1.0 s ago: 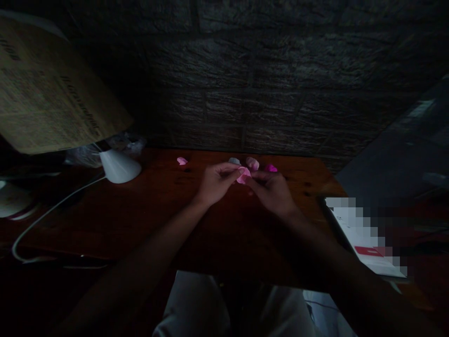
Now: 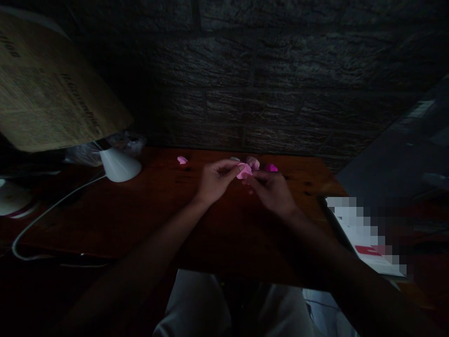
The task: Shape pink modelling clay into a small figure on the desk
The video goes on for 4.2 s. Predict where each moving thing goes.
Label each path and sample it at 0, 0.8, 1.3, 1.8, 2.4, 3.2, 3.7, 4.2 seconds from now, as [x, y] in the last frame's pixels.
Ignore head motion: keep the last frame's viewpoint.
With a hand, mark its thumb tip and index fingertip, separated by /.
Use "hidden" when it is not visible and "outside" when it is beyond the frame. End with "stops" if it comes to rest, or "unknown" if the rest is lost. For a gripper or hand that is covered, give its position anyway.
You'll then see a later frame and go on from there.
right hand: [240, 175]/[241, 184] [243, 173]/[238, 177] [246, 172]/[240, 177] [245, 173]/[240, 169] [247, 170]/[243, 172] [246, 171]/[243, 172] [249, 163]/[245, 176] [249, 162]/[243, 173]

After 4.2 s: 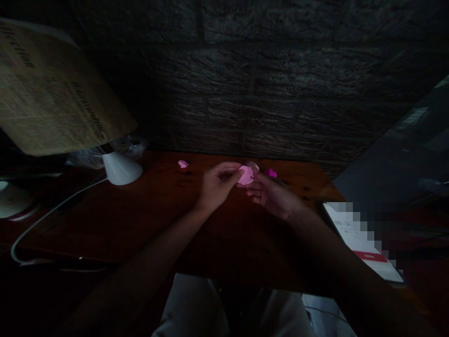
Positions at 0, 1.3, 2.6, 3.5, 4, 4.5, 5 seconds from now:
left hand: [244, 171]/[241, 168] [243, 172]/[242, 170] [247, 175]/[245, 171] stops
right hand: [250, 167]/[244, 177] [245, 179]/[244, 179] [249, 175]/[243, 176] [248, 176]/[243, 177] [249, 175]/[242, 176] [250, 171]/[243, 179] [248, 175]/[243, 180]

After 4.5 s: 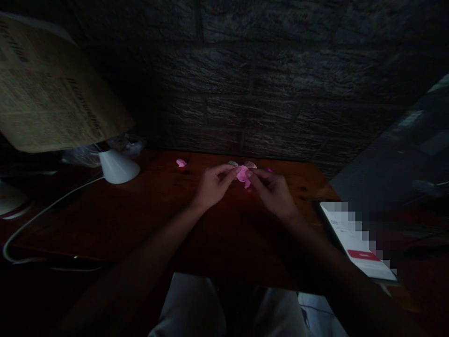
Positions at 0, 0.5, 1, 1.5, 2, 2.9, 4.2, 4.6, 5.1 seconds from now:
left hand: [241, 170]/[243, 172] [241, 171]/[243, 174] [245, 175]/[244, 183] [245, 176]/[243, 185] [245, 177]/[245, 185] [246, 177]/[246, 183] [239, 168]/[238, 172] [240, 169]/[238, 170] [243, 175]/[240, 174]
right hand: [248, 171]/[241, 179] [246, 175]/[241, 180] [245, 175]/[242, 177] [247, 173]/[242, 177] [248, 174]/[243, 173] [248, 172]/[243, 173] [239, 184]/[235, 180] [241, 182]/[237, 182] [248, 172]/[246, 167]

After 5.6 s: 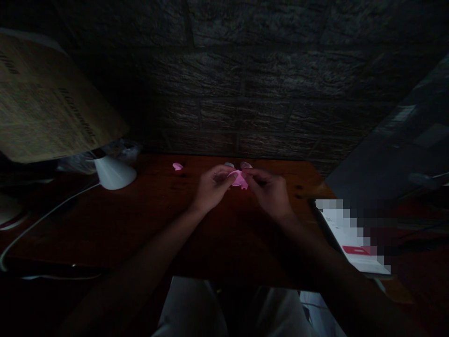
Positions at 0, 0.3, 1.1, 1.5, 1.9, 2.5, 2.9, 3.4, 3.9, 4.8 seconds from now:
left hand: [239, 176]/[235, 173] [237, 173]/[235, 170] [240, 178]/[241, 175] [238, 176]/[239, 177] [238, 178]/[240, 177] [238, 179]/[242, 175] [237, 179]/[241, 176] [243, 179]/[243, 176] [240, 177]/[240, 180] [236, 175]/[235, 175]

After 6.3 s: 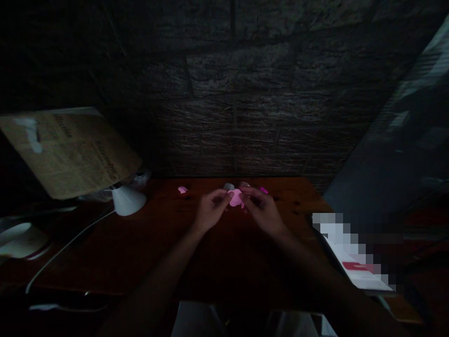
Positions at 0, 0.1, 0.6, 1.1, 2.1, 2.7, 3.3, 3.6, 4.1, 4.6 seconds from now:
right hand: [239, 196]/[235, 192] [239, 197]/[235, 192] [236, 200]/[233, 202] [237, 202]/[233, 206] [239, 200]/[234, 202] [239, 199]/[235, 200] [239, 199]/[237, 203] [241, 197]/[237, 199] [240, 199]/[236, 201] [238, 202]/[239, 208]

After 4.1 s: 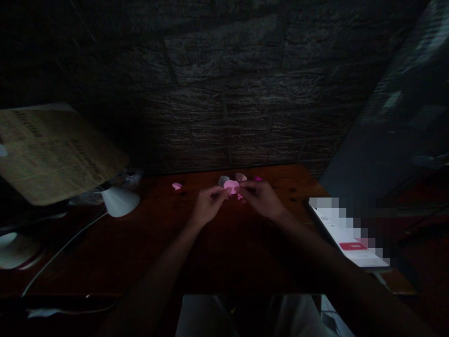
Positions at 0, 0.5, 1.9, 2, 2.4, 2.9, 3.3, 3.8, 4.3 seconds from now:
pink modelling clay figure: [232, 187] [232, 187] [234, 188] [233, 188] [232, 188] [232, 191] [233, 192] [232, 195] [231, 197]

